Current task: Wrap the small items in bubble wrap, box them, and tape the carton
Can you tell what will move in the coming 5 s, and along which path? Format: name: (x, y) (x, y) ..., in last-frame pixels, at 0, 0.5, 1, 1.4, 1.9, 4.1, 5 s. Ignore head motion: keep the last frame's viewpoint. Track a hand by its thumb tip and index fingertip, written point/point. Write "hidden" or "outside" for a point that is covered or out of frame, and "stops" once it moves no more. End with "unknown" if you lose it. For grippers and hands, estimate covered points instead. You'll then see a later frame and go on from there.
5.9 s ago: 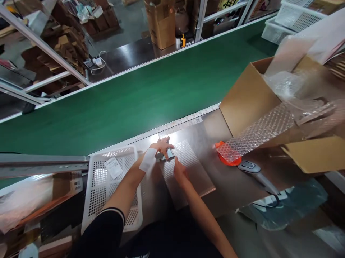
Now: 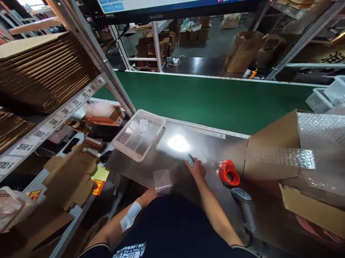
pair of small gray-blue product boxes: (190, 160) (182, 148) (184, 151) (184, 151) (183, 147) (180, 149) (176, 156)
narrow bubble wrap strip: hidden (161, 200) (171, 173) (177, 168) (177, 166) (173, 167) (171, 173)
thin black utility knife: hidden hidden (204, 168) (202, 174) (199, 180) stops
right hand: (187, 162)/(192, 161) (181, 150)/(185, 146) (204, 170)/(207, 167) (196, 168)/(197, 161) (184, 150)/(184, 144) (185, 149)/(182, 149) (179, 162)/(178, 157)

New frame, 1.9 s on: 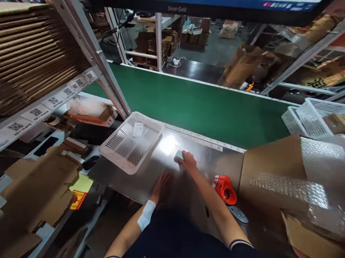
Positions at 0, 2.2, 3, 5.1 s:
pair of small gray-blue product boxes: (179, 156) (176, 158) (172, 165) (180, 152)
narrow bubble wrap strip: (171, 176) (168, 177) (165, 183) hidden
left hand: (171, 189)/(175, 178) (170, 155)/(173, 153) (169, 169)/(168, 165) unknown
right hand: (180, 159)/(180, 153) (181, 159)/(178, 158) (173, 172)/(173, 165) (181, 156)/(180, 153)

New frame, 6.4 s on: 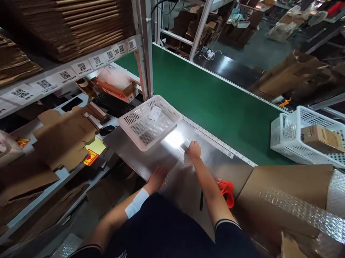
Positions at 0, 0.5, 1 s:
narrow bubble wrap strip: (179, 163) (172, 168) hidden
left hand: (164, 182)/(169, 172) (157, 184)/(162, 177) (156, 184)/(164, 176)
right hand: (187, 148)/(190, 145) (181, 155)/(182, 152) unknown

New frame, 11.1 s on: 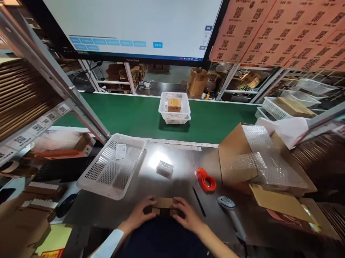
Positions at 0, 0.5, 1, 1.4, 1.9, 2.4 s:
orange tape dispenser: (205, 181) (204, 178) (175, 200) (175, 206) (177, 207) (175, 205)
left hand: (156, 213)/(157, 203) (160, 203)/(158, 195) (164, 203)/(167, 198) (159, 189)/(160, 198) (151, 192)/(149, 199) (161, 194)/(161, 200)
right hand: (173, 215)/(171, 206) (198, 180)/(201, 182) (177, 207)/(176, 207) (175, 218)/(181, 215) (173, 215)/(182, 216) (174, 213)/(183, 214)

